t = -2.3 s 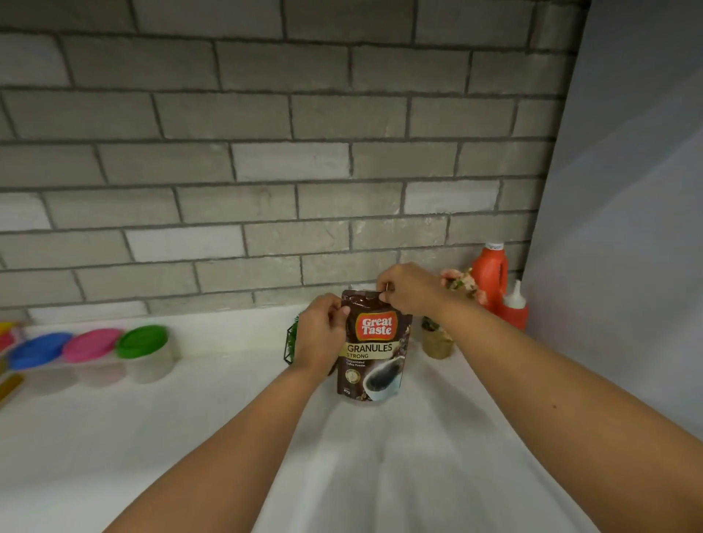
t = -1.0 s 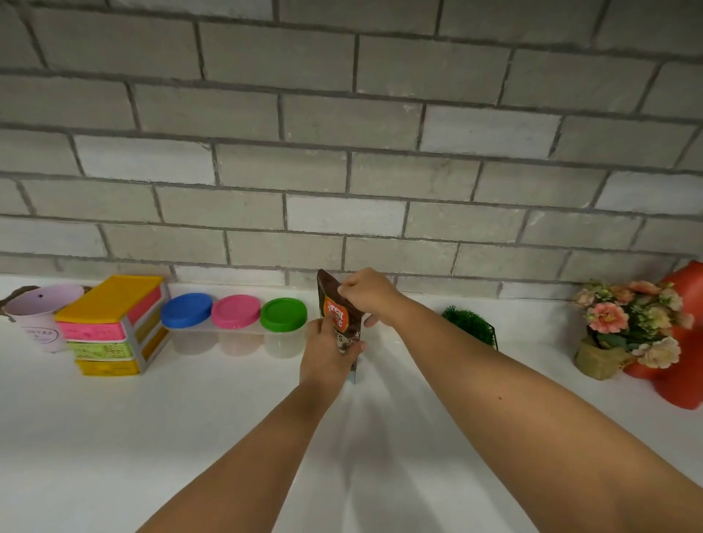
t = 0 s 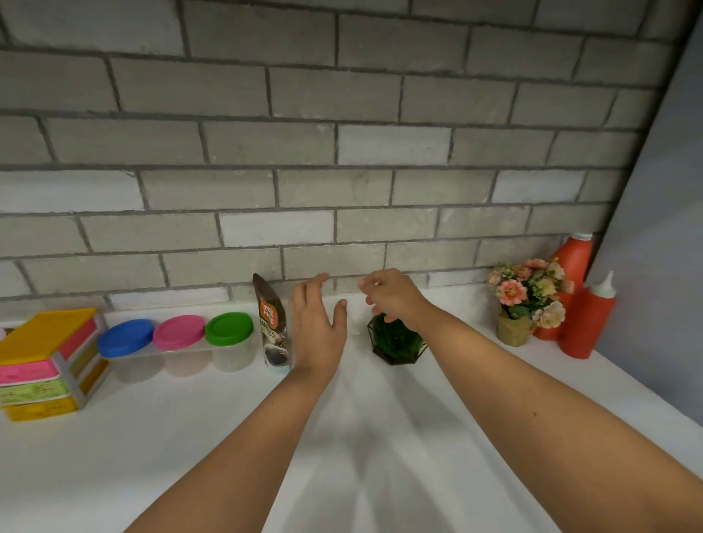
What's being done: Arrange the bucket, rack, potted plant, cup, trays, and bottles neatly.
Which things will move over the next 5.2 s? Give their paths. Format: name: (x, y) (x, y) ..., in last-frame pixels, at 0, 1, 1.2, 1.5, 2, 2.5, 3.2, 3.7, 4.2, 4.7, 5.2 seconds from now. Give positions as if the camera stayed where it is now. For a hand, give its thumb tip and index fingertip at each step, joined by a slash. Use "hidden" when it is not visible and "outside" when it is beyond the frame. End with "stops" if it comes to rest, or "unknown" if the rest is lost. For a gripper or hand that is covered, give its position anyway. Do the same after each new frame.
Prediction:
red squeeze bottle with white nozzle: (588, 319) (588, 319) (588, 319) (585, 321) (588, 323) (586, 337) (397, 336) (335, 333) (319, 324) (316, 315) (316, 319)
left hand: (340, 300)/(326, 274) (594, 336)/(599, 337) (601, 352)/(598, 349) (607, 349)/(588, 331) (609, 338)/(588, 315) (603, 339)/(586, 326) (414, 340)/(393, 325) (342, 340)/(330, 327) (323, 331)/(311, 319) (323, 325)/(293, 312) (389, 330)/(379, 308)
right hand: (359, 279)/(359, 283) (618, 305)/(625, 295) (608, 309)/(621, 295) (592, 307)/(601, 289) (588, 310)/(595, 291) (586, 310)/(589, 288) (391, 317)/(397, 295) (322, 319)/(335, 295) (308, 310)/(319, 289) (321, 304)/(323, 277) (399, 304)/(397, 291)

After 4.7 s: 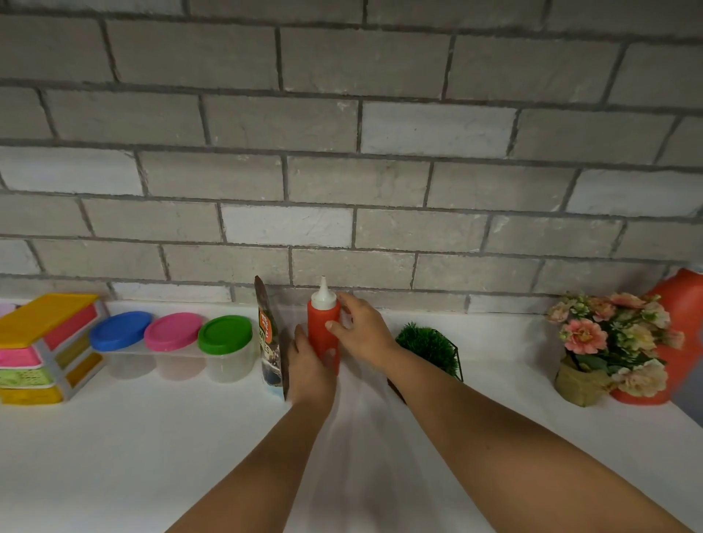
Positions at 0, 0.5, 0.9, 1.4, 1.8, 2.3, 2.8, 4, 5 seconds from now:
pink flowers in a tan pot: (604, 347) (604, 347) (604, 347) (604, 347) (600, 346) (598, 350) (568, 368) outside outside
left hand: (328, 345)/(297, 324) (404, 366)/(395, 336) (517, 395)/(506, 369) (587, 400)/(556, 371) (598, 392)/(573, 359) (586, 398)/(567, 376) (555, 434)/(533, 401) outside outside
right hand: (326, 321)/(334, 288) (420, 335)/(420, 317) (564, 412)/(563, 418) (623, 403)/(617, 381) (600, 393)/(602, 359) (608, 393)/(600, 367) (582, 429)/(574, 393) outside outside

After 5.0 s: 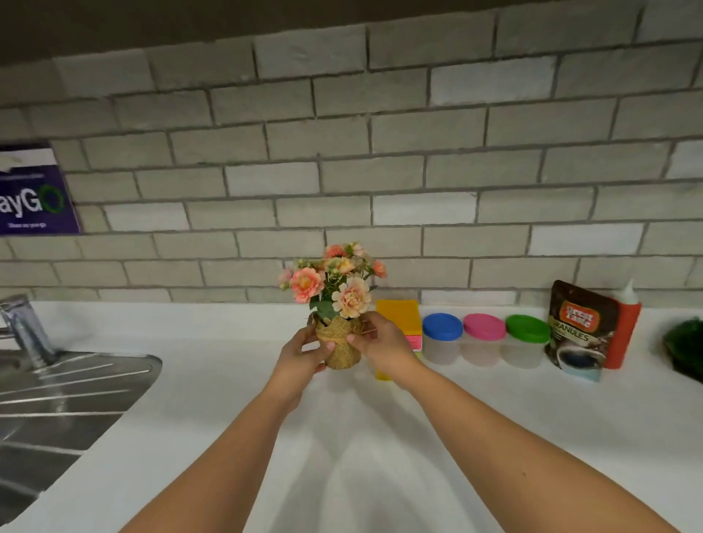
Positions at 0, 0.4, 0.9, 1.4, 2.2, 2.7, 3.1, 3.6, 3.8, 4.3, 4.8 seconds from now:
pink flowers in a tan pot: (336, 301) (328, 276) (332, 294) (337, 309) (336, 308) (336, 308) (336, 308) hidden hidden hidden hidden
left hand: (332, 342)/(326, 327) (317, 309)/(313, 293) (318, 324)/(318, 308) (322, 342)/(311, 316) (358, 358)/(360, 366) (514, 380)/(525, 401) outside outside outside outside outside
right hand: (348, 336)/(353, 317) (328, 310)/(332, 292) (341, 328)/(343, 306) (339, 337)/(352, 313) (391, 374)/(383, 365) (555, 409)/(550, 406) outside outside outside outside outside

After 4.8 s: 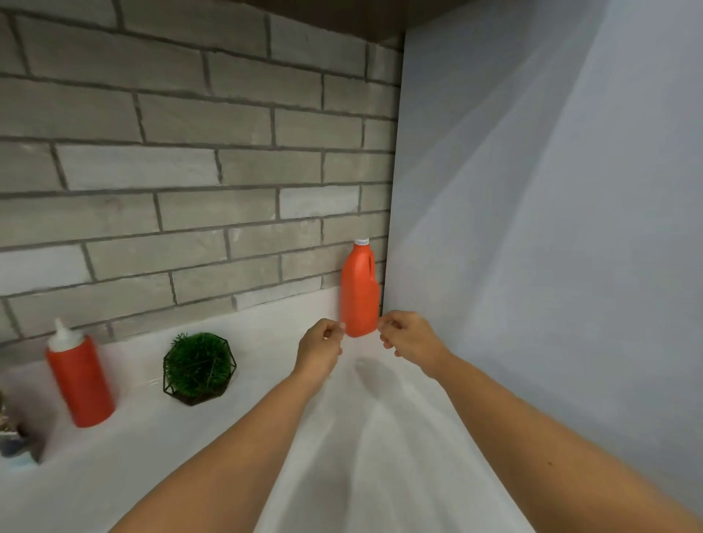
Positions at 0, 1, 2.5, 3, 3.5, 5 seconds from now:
large orange jug with white cap: (359, 289) (362, 288) (255, 313) (251, 312) (249, 312) (44, 496)
left hand: (341, 322)/(344, 333) (363, 279)/(352, 270) (242, 309)/(227, 288) (228, 310)/(214, 295) (210, 313)/(200, 300) unknown
right hand: (384, 326)/(377, 329) (362, 252)/(363, 246) (249, 276)/(240, 266) (247, 276)/(241, 265) (249, 273)/(261, 261) unknown

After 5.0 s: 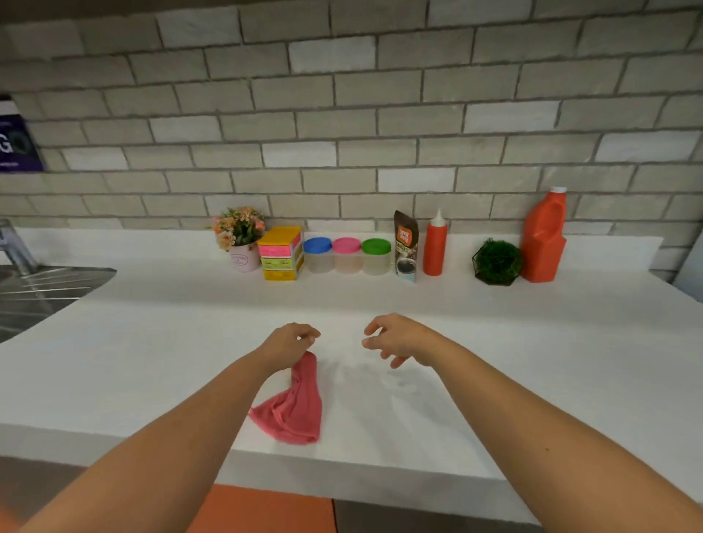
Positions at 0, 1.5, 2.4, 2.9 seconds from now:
pink cleaning cloth: (294, 407) (112, 410) outside outside
left hand: (310, 336)/(318, 334) (114, 362)/(128, 347) outside outside/(2, 330)
right hand: (362, 340)/(365, 333) (102, 396)/(118, 388) outside outside/(2, 346)

